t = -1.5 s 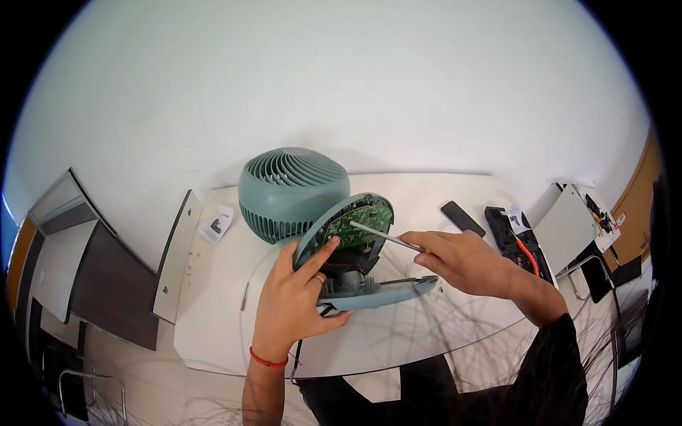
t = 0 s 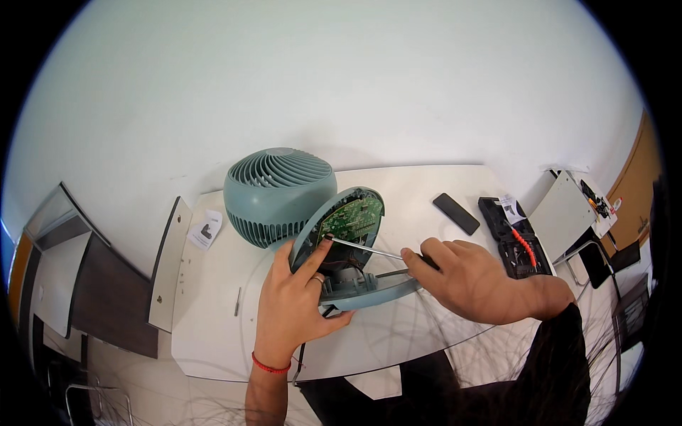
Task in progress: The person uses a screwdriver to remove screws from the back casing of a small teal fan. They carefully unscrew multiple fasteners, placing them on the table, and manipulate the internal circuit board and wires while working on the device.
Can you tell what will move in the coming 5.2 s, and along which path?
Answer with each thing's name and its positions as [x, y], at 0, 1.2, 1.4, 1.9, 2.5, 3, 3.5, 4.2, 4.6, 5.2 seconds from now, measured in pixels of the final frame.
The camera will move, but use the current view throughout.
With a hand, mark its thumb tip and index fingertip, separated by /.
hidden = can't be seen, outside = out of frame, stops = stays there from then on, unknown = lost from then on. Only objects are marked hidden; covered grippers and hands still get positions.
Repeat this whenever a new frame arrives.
black and yellow screwdriver: [401, 257] [393, 280] [394, 281] [394, 278] [389, 284] [379, 284] stops
right hand: [433, 276]/[415, 253] [421, 311]/[414, 287] [427, 312]/[419, 293] [431, 311]/[429, 283] [418, 321]/[429, 293] [420, 328]/[426, 303] [417, 324]/[429, 298] [416, 323]/[435, 293] [420, 323]/[439, 302] [423, 323]/[438, 297]

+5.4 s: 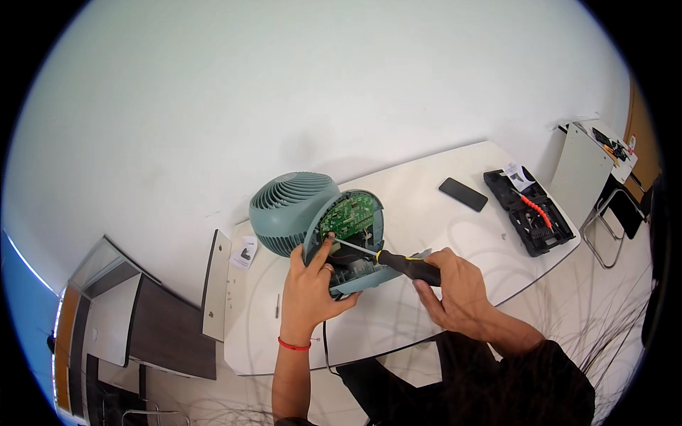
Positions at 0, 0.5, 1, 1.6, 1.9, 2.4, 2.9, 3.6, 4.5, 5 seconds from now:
right hand: [419, 287]/[429, 260] [410, 291]/[427, 268] [418, 283]/[429, 256] [420, 272]/[431, 255] [419, 287]/[426, 261] [421, 287]/[431, 262] [417, 282]/[432, 260] [419, 282]/[435, 260] [412, 288]/[434, 279] [414, 280]/[426, 264]

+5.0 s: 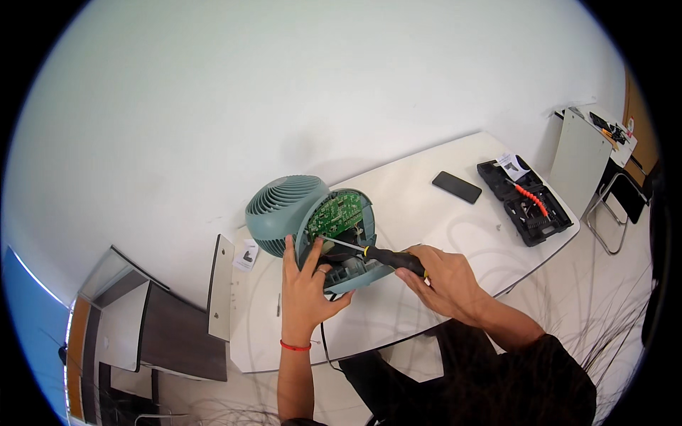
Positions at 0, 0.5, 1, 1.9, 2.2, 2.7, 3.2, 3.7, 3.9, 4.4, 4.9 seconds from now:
black and yellow screwdriver: [368, 251] [432, 220] [471, 236] [493, 281] [493, 283] [493, 285] [488, 292] [473, 298] [467, 293] [423, 241] [408, 232]
small teal fan: [321, 232] [324, 232] [329, 238] [329, 238] [329, 238] [329, 238] [329, 238] [329, 238] [329, 238] [333, 237] [319, 246]
small dark screw: hidden hidden hidden [438, 276] [440, 277] [440, 281] [439, 282] [432, 271] [408, 277] [380, 208] [372, 202]
left hand: [344, 288]/[328, 271] [341, 299]/[337, 280] [417, 323]/[418, 309] [429, 275]/[428, 272] [433, 280]/[433, 275] [435, 284]/[436, 279] [441, 283]/[438, 279] [436, 276]/[432, 270] [436, 276]/[433, 265] [335, 211]/[326, 173] [325, 216]/[320, 194]
right hand: [399, 273]/[412, 257] [473, 243]/[454, 234] [487, 262]/[480, 256] [516, 292]/[515, 279] [516, 294]/[514, 280] [516, 294]/[513, 280] [514, 303]/[509, 290] [496, 306]/[488, 298] [490, 302]/[482, 293] [448, 261]/[446, 249] [429, 253]/[429, 245]

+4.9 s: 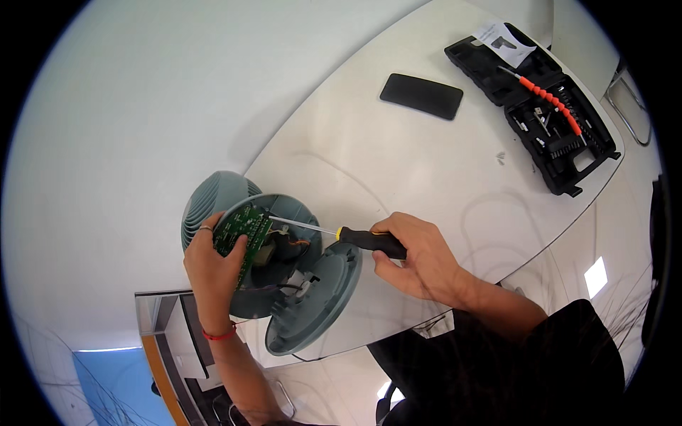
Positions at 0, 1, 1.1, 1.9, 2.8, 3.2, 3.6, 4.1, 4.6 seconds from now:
black and yellow screwdriver: [340, 233] [334, 233] [334, 233] [322, 236] [319, 237] [322, 230] [320, 231] [317, 238] [318, 229]
small teal fan: [262, 253] [261, 253] [262, 253] [265, 250] [262, 235] stops
left hand: [238, 239]/[220, 217] [243, 238]/[225, 217] [243, 238]/[225, 217] [245, 234]/[226, 215] [251, 225]/[231, 206] stops
right hand: [381, 256]/[380, 240] [375, 256]/[372, 236] [375, 256]/[372, 236] [373, 265]/[354, 241] [366, 254]/[373, 214] [368, 252]/[375, 208] [367, 248]/[378, 203] [361, 253]/[381, 231] [365, 249]/[385, 222]

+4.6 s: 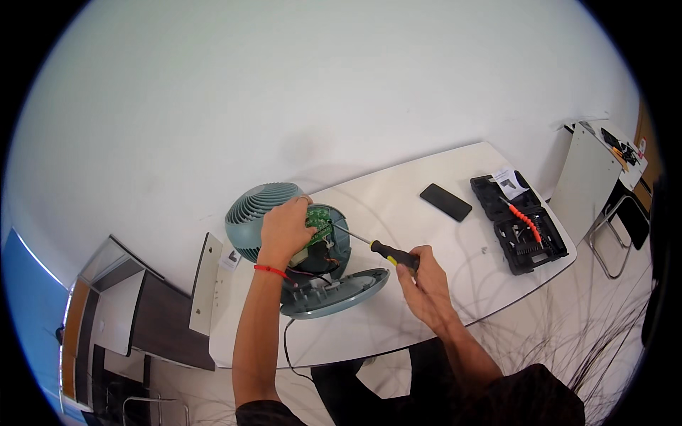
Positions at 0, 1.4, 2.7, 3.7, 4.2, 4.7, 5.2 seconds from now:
black and yellow screwdriver: [372, 244] [368, 244] [369, 246] [368, 241] [363, 249] [362, 248] [357, 249]
left hand: [313, 228]/[307, 205] [312, 228]/[307, 204] [315, 227]/[308, 204] [297, 235]/[309, 203] [288, 259]/[267, 226] [286, 254]/[270, 233] [284, 259]/[260, 234]
right hand: [399, 264]/[412, 256] [394, 265]/[408, 258] [391, 269]/[406, 253] [389, 255]/[397, 256] [374, 267]/[384, 269] [379, 253]/[377, 265] [363, 262]/[378, 272]

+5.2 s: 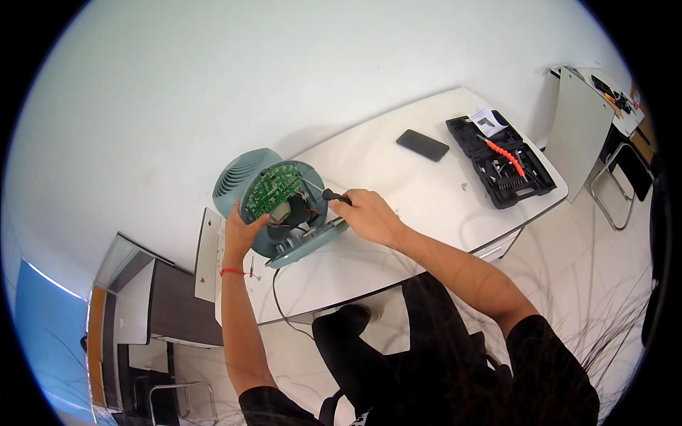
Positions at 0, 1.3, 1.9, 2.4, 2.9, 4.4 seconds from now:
black and yellow screwdriver: [326, 194] [440, 202] [446, 201] [439, 205] [440, 207] [447, 210]
small teal fan: [277, 204] [264, 234] stops
small dark screw: hidden hidden [393, 210] [378, 197] [380, 198] [390, 207]
left hand: [268, 216]/[245, 197] [394, 227]/[391, 212] [392, 214]/[390, 212] [371, 199]/[370, 195] [374, 201]/[372, 196] [385, 205]/[383, 198]
right hand: [332, 204]/[351, 215] [456, 223]/[456, 215] [463, 222]/[459, 214] [460, 219]/[453, 207] [461, 219]/[452, 208] [470, 216]/[462, 210]

